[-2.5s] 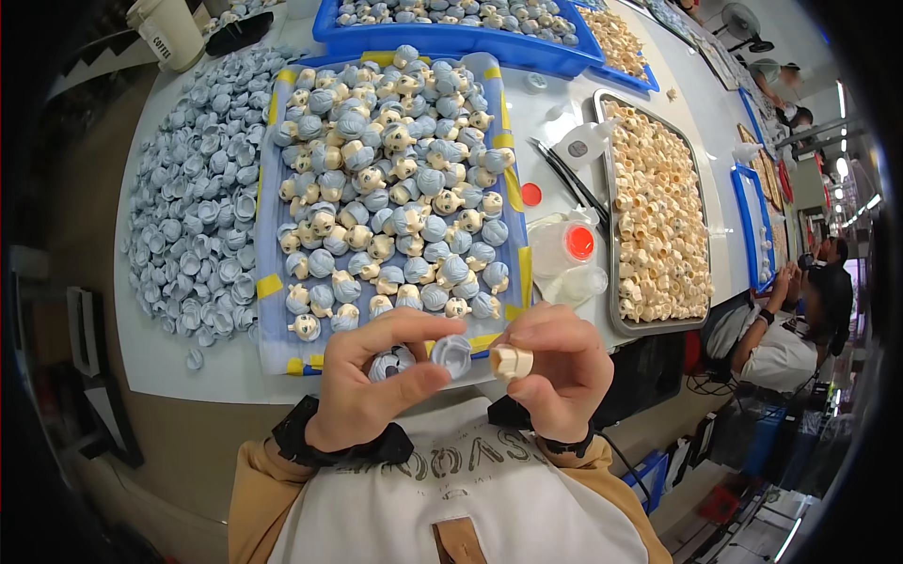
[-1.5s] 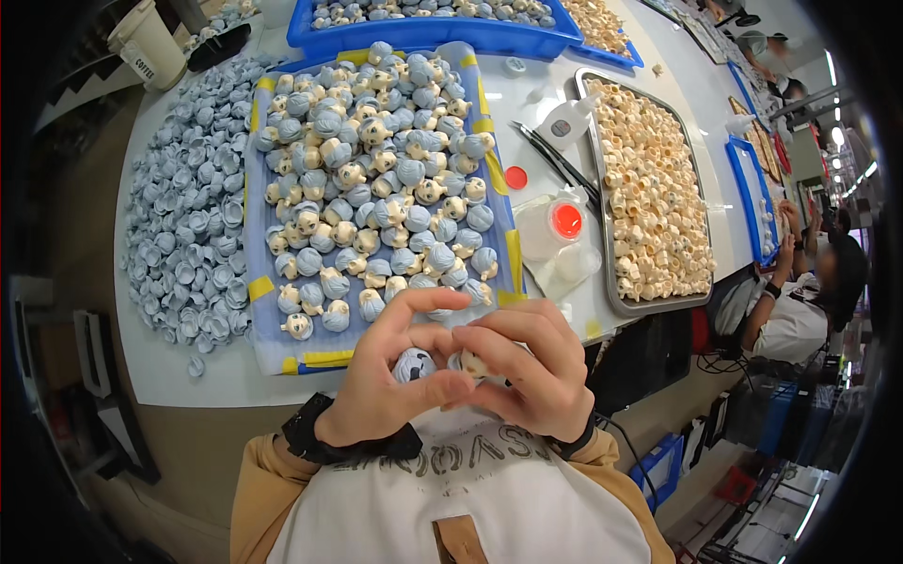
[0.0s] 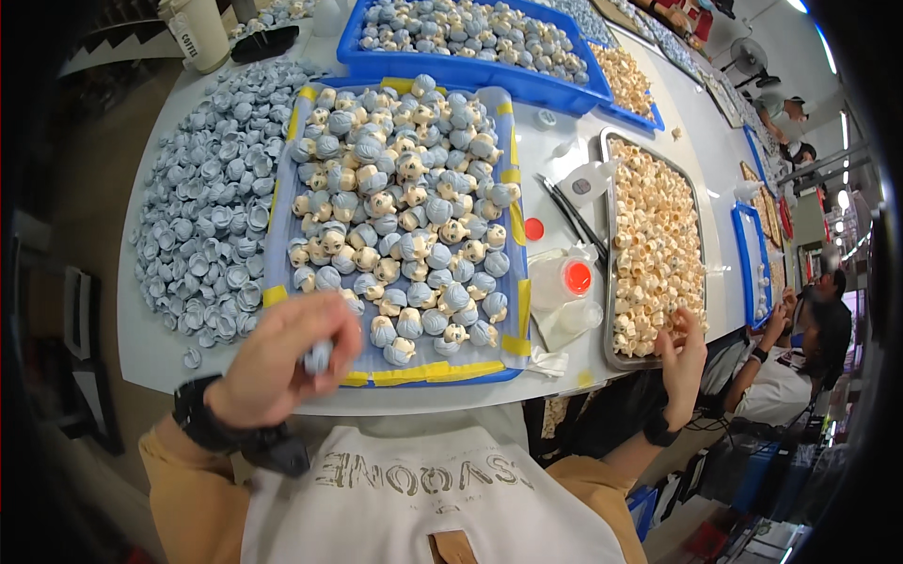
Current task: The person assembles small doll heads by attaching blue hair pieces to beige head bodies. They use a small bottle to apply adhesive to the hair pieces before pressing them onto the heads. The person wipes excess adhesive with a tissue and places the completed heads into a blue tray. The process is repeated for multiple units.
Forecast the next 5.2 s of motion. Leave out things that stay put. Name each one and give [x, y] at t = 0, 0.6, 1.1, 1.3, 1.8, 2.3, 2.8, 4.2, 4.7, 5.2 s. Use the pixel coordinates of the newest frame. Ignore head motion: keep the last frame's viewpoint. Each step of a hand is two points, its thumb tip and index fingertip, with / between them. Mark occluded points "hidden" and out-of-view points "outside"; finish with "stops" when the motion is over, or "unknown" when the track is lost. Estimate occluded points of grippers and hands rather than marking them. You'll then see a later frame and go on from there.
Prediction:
beige doll head: hidden hidden [408, 412] [416, 416] [404, 425] [437, 393] [418, 420] [619, 293] [594, 283] [599, 310]
blue hair piece: [317, 357] [350, 381] [395, 406] [396, 413] [391, 405] [385, 397] [374, 389] [408, 458] [396, 432] [413, 389]
left hand: [335, 306]/[346, 350] [349, 381]/[373, 405] [427, 451]/[428, 405] [423, 448]/[425, 415] [388, 430]/[423, 419] [405, 409]/[428, 382] [348, 355]/[419, 396] [403, 491]/[418, 442] [395, 453]/[423, 416] [388, 388]/[423, 366]
right hand: [665, 332]/[680, 310] [676, 320]/[684, 303] [413, 421]/[413, 395] [417, 429]/[416, 401] [410, 440]/[411, 416] [418, 422]/[433, 368] [421, 438]/[423, 409] [625, 308]/[634, 273] [601, 292]/[604, 274] [595, 327]/[614, 299]

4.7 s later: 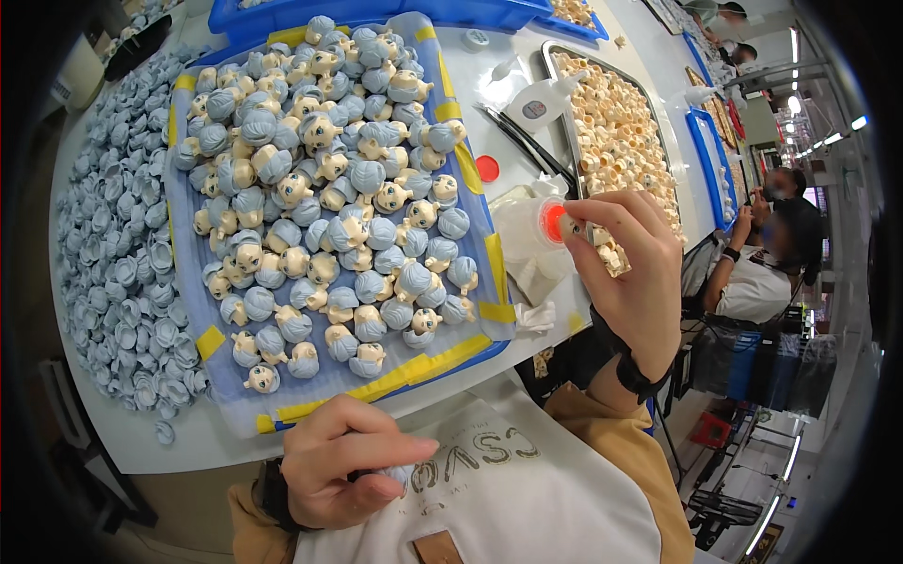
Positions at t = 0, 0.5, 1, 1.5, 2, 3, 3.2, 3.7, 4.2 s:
beige doll head: [571, 224] [585, 256] [425, 432] [423, 302] hidden hidden hidden hidden hidden
blue hair piece: [397, 474] [396, 415] [404, 429] [399, 315] hidden hidden hidden hidden hidden
beige doll head: hidden hidden hidden hidden hidden hidden [475, 412] [569, 227] [569, 232]
blue hair piece: hidden [363, 417] [363, 437] [308, 412] [350, 424] [389, 435] [399, 438] [365, 445] [401, 429]
left hand: [405, 502]/[418, 441] [368, 431]/[398, 377] [410, 453]/[380, 409] [325, 431]/[322, 379] [342, 430]/[354, 388] [429, 478]/[438, 431] [380, 448]/[420, 391] [357, 485]/[378, 408] [386, 451]/[394, 395]
right hand: [581, 233]/[583, 211] [583, 276]/[602, 242] [430, 456]/[428, 415] [406, 348]/[411, 273] [646, 270]/[656, 253] [439, 439]/[414, 431] [521, 408]/[516, 384] [582, 240]/[579, 213] [575, 250]/[579, 220]

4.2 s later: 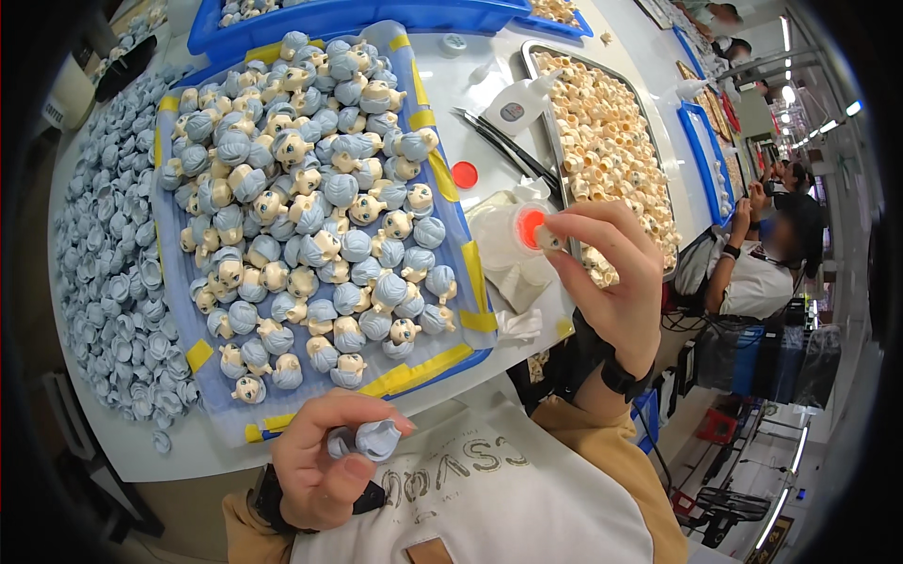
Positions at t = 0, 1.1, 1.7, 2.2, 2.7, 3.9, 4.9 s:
beige doll head: [549, 237] [432, 443] [404, 443] [406, 458] hidden hidden hidden
blue hair piece: [377, 440] [394, 437] [395, 453] [385, 449] hidden hidden hidden
blue hair piece: [341, 443] [342, 440] [340, 451] [338, 460] [334, 454] [353, 479] [377, 436]
left hand: [360, 461]/[371, 406] [371, 447]/[391, 401] [366, 428]/[375, 365] [386, 460]/[388, 426] [356, 477]/[356, 422] [409, 502]/[376, 474] [367, 436]/[349, 358]
right hand: [556, 256]/[557, 225] [456, 447]/[442, 440] [403, 465]/[389, 418] [420, 493]/[380, 424] [625, 259]/[637, 232] [424, 492]/[394, 486] [555, 247]/[561, 222]

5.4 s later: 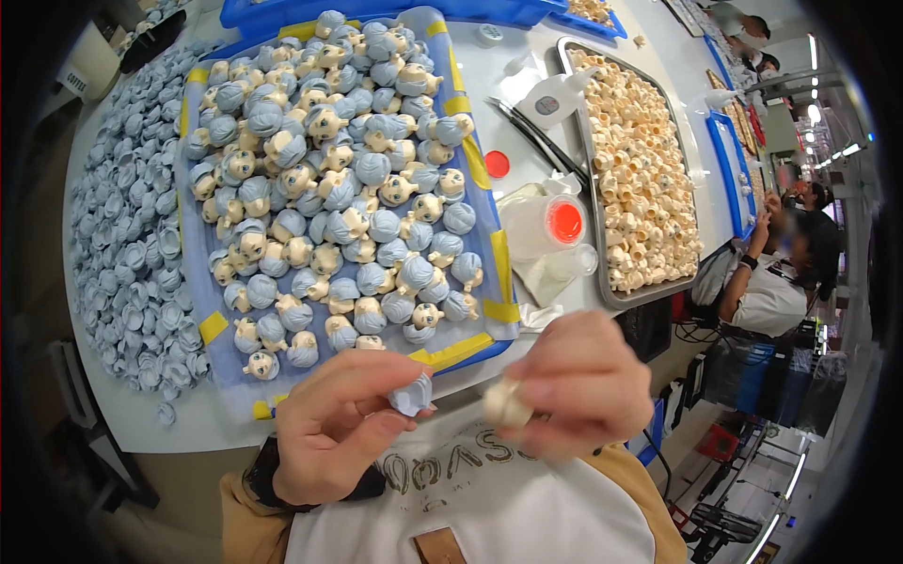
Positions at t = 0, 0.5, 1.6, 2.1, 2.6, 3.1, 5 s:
beige doll head: [506, 403] [440, 431] hidden hidden hidden hidden hidden
blue hair piece: [411, 395] [418, 427] hidden hidden hidden hidden hidden
bunch of blue hair pieces: hidden hidden hidden [153, 390] [169, 397] [161, 401] [366, 474]
left hand: [398, 429]/[407, 367] [419, 446]/[403, 421] [215, 406]/[121, 383] [199, 381]/[139, 374] [179, 390]/[157, 385] [160, 389]/[150, 385] [380, 389]/[414, 413]
right hand: [500, 402]/[525, 381] [438, 442]/[453, 405] [429, 350]/[515, 178] [424, 401]/[420, 312] [432, 404]/[428, 323] [648, 252]/[659, 233] [428, 433]/[403, 430]

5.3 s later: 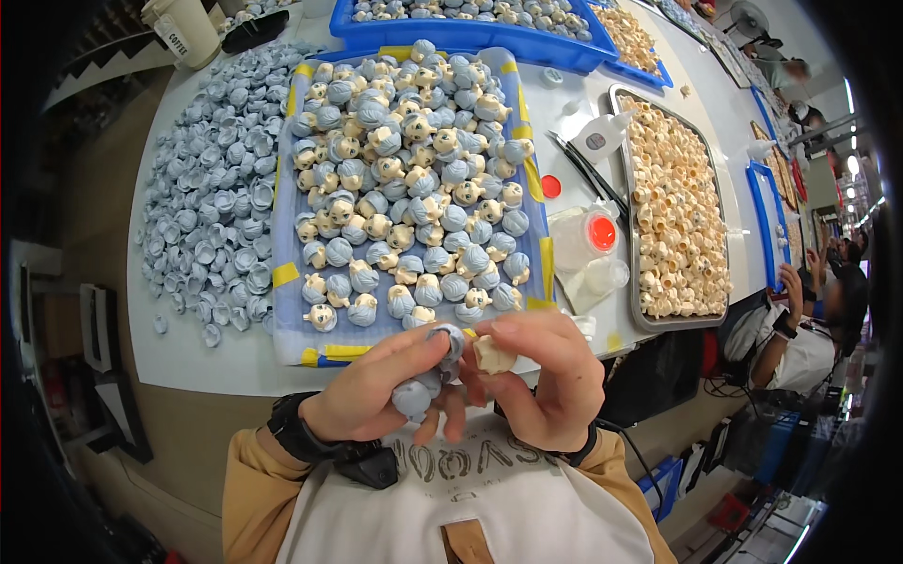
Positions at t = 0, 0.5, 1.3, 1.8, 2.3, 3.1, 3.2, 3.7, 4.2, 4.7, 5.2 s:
beige doll head: [494, 354] [444, 419] [657, 247] [612, 235] [479, 374] [486, 291] [487, 278] [489, 234] [489, 234] [489, 234] [468, 217]
blue hair piece: [446, 343] [408, 409] [340, 349] [364, 387] [438, 381] hidden hidden hidden hidden hidden hidden
bunch of blue hair pieces: [413, 396] [391, 395] [345, 392] [354, 405] [411, 407] hidden hidden hidden [406, 394] [337, 366] [308, 360]
beige doll head: hidden hidden hidden hidden hidden hidden hidden hidden [513, 423] [363, 392] [334, 387]
left hand: [440, 330]/[480, 359] [430, 445]/[457, 426] [317, 370]/[377, 338] [321, 381]/[394, 412] [416, 372]/[445, 396] [266, 517]/[295, 497] outside/[263, 552] outside [450, 449]/[466, 415] [348, 408]/[385, 375] [326, 425]/[371, 378]
right hand: [484, 371]/[488, 333] [442, 423]/[443, 404] [660, 264]/[676, 221] [624, 255]/[621, 228] [499, 388]/[501, 366] [488, 289]/[471, 214] [559, 287]/[567, 210] [687, 278]/[694, 264] [510, 443]/[527, 408] [507, 277]/[525, 238] [506, 264]/[516, 244]

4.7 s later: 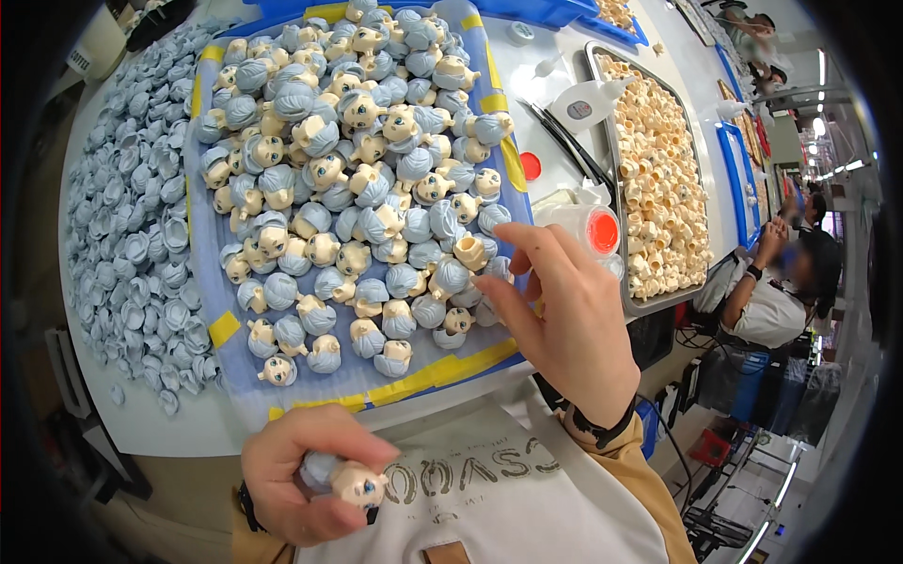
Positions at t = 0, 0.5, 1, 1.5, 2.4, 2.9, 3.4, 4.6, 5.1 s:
beige doll head: [470, 251] [470, 252] [482, 224] [471, 220] [457, 222] [451, 226] [383, 467] [429, 455] [438, 429]
blue hair piece: hidden hidden hidden [456, 225] [443, 226] [438, 231] [368, 467] [414, 448] [433, 447]
bunch of blue hair pieces: [320, 472] [290, 484] [280, 501] [267, 509] [266, 498] [277, 471] [315, 466] hidden [394, 490]
beige doll head: [358, 486] [328, 500] [318, 516] [305, 524] [303, 513] [314, 479] [343, 457] hidden [403, 468]
left hand: [352, 520]/[374, 449] [338, 552]/[364, 476] outside/[351, 503] outside/[335, 511] [291, 562]/[335, 497] [304, 515]/[350, 441] [374, 511]/[392, 424] [393, 460]/[439, 410] [385, 417]/[451, 434]
right hand: [491, 290]/[509, 240] [487, 272]/[498, 247] [504, 245]/[522, 228] [493, 238]/[498, 213] [478, 245]/[478, 213] [478, 253]/[463, 210] [426, 473]/[394, 455] [437, 487]/[433, 436] [419, 482]/[449, 408]

